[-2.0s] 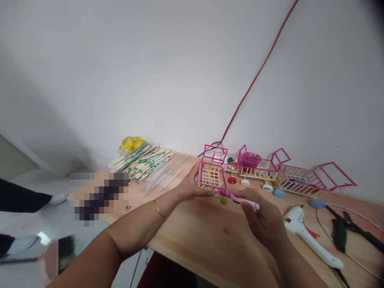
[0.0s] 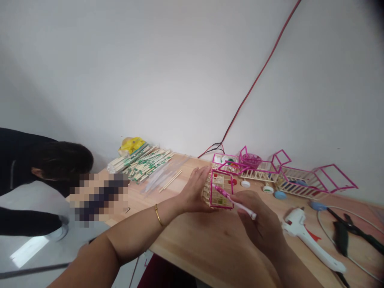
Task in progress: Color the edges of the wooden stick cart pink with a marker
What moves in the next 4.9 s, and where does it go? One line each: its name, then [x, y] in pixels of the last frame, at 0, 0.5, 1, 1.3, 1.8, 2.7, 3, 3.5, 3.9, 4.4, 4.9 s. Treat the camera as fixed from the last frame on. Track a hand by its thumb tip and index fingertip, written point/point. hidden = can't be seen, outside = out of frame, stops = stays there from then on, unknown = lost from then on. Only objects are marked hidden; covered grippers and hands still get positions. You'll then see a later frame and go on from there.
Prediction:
wooden stick cart with pink edges: [221, 186] [223, 193] [224, 194] [224, 195] [223, 196] [223, 193] [224, 193] [223, 191] [220, 187] [216, 177] [217, 185]
pink and white marker: [236, 203] [236, 203] [238, 210] [237, 206] [238, 207] [234, 208] [236, 207] [233, 209] [229, 214] [232, 218] [265, 195]
left hand: [221, 213]/[213, 168] [223, 215]/[214, 172] [223, 215]/[215, 173] [222, 213]/[216, 174] [222, 213]/[216, 174] [222, 211]/[214, 172] [223, 210]/[215, 172] [223, 211]/[213, 171] [220, 208]/[211, 167] [219, 202]/[211, 165] [212, 210]/[218, 169]
right hand: [239, 210]/[231, 198] [238, 210]/[230, 199] [238, 216]/[230, 206] [237, 212]/[230, 203] [238, 213]/[230, 205] [235, 212]/[229, 209] [238, 213]/[231, 208] [234, 215]/[227, 211] [232, 219]/[225, 215] [235, 220]/[228, 217] [274, 197]/[264, 192]

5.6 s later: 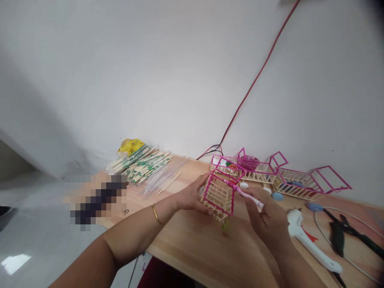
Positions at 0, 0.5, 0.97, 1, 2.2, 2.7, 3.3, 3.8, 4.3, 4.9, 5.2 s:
wooden stick cart with pink edges: [220, 194] [222, 199] stops
pink and white marker: [245, 194] [240, 196] [239, 194] [238, 194] [238, 194] [238, 195] [241, 199] stops
left hand: [214, 223]/[218, 173] [216, 231]/[221, 176] [216, 233]/[223, 178] [216, 233]/[223, 178] [218, 233]/[225, 179] [218, 233]/[225, 179] [218, 230]/[223, 177] [217, 233]/[223, 179] [217, 233]/[223, 179] [218, 232]/[224, 179] [221, 232]/[227, 180]
right hand: [246, 198]/[242, 191] [239, 200]/[235, 191] [240, 199]/[235, 190] [240, 199]/[235, 190] [239, 199]/[235, 190] [238, 198]/[234, 190] [241, 201]/[237, 194] [243, 202]/[238, 193] [242, 202]/[237, 193] stops

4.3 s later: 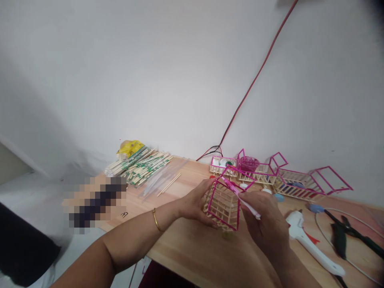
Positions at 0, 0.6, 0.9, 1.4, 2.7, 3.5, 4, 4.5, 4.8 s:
wooden stick cart with pink edges: [224, 203] [223, 203] [223, 202] [214, 185] [210, 178] [209, 177] [212, 182] [218, 186] [219, 187]
pink and white marker: [242, 200] [239, 199] [240, 199] [286, 181] [253, 158] [256, 162] [267, 180] [263, 187] [258, 187]
left hand: [217, 236]/[223, 180] [218, 235]/[224, 180] [221, 235]/[227, 182] [213, 207]/[214, 175] [211, 202]/[202, 165] [211, 203]/[202, 165] [210, 207]/[211, 172] [215, 213]/[214, 172] [216, 214]/[214, 172]
right hand: [242, 204]/[237, 195] [242, 205]/[237, 195] [240, 203]/[236, 194] [293, 186]/[292, 178] [247, 157]/[249, 160] [254, 158]/[257, 159] [278, 179]/[275, 183] [269, 191]/[263, 185] [261, 192]/[257, 185]

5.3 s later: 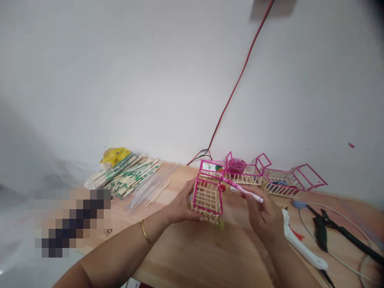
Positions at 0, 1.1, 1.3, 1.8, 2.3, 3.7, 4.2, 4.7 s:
wooden stick cart with pink edges: [208, 194] [208, 193] [209, 194] [209, 196] [210, 196] [209, 195] [211, 198] [215, 207]
pink and white marker: [244, 190] [248, 192] [243, 195] [240, 196] [240, 196] [239, 195] [238, 202] [230, 200]
left hand: [205, 224]/[204, 178] [206, 224]/[204, 178] [209, 226]/[204, 177] [212, 229]/[208, 181] [211, 230]/[206, 180] [210, 229]/[205, 179] [212, 235]/[209, 182] [212, 244]/[210, 185]
right hand: [247, 196]/[244, 189] [251, 196]/[248, 189] [246, 197]/[242, 192] [242, 199]/[238, 193] [240, 198]/[237, 193] [241, 198]/[238, 193] [239, 205]/[235, 197] [234, 205]/[227, 197]

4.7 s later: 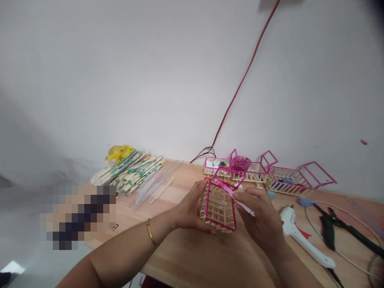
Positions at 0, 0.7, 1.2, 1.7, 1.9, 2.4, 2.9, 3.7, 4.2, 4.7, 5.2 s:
wooden stick cart with pink edges: [220, 205] [220, 204] [220, 204] [220, 204] [220, 205] [221, 206] [221, 207] [213, 193] [215, 196] stops
pink and white marker: [235, 198] [237, 199] [235, 199] [233, 198] [236, 200] [246, 197] [245, 197] [263, 190] [256, 187] [259, 187] [260, 187]
left hand: [217, 241]/[215, 183] [219, 242]/[217, 185] [218, 243]/[217, 184] [218, 243]/[217, 184] [218, 243]/[217, 184] [218, 244]/[217, 184] [219, 248]/[219, 186] [210, 223]/[210, 177] [211, 229]/[211, 178] stops
right hand: [239, 204]/[233, 196] [240, 202]/[234, 195] [239, 204]/[233, 197] [237, 204]/[232, 197] [238, 204]/[233, 196] [247, 204]/[243, 194] [247, 203]/[244, 193] [267, 197]/[263, 187] [260, 195]/[257, 185] [262, 195]/[258, 184] [264, 192]/[261, 183]

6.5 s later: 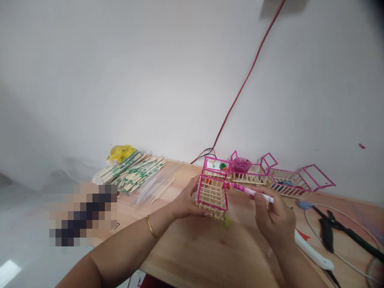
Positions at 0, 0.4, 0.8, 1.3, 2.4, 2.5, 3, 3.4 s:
wooden stick cart with pink edges: [213, 190] [214, 192] [214, 191] [216, 194] [220, 204] stops
pink and white marker: [252, 193] [248, 193] [249, 195] [245, 193] [238, 199] [236, 199] [233, 200] [232, 200]
left hand: [210, 220]/[208, 175] [214, 223]/[209, 175] [214, 223]/[208, 174] [216, 228]/[212, 178] [218, 240]/[217, 183] stops
right hand: [256, 194]/[253, 190] [252, 195]/[248, 190] [252, 196]/[247, 192] [246, 196]/[243, 191] [240, 204]/[233, 196] [239, 204]/[234, 196] [235, 204]/[229, 196] [235, 204]/[229, 196]

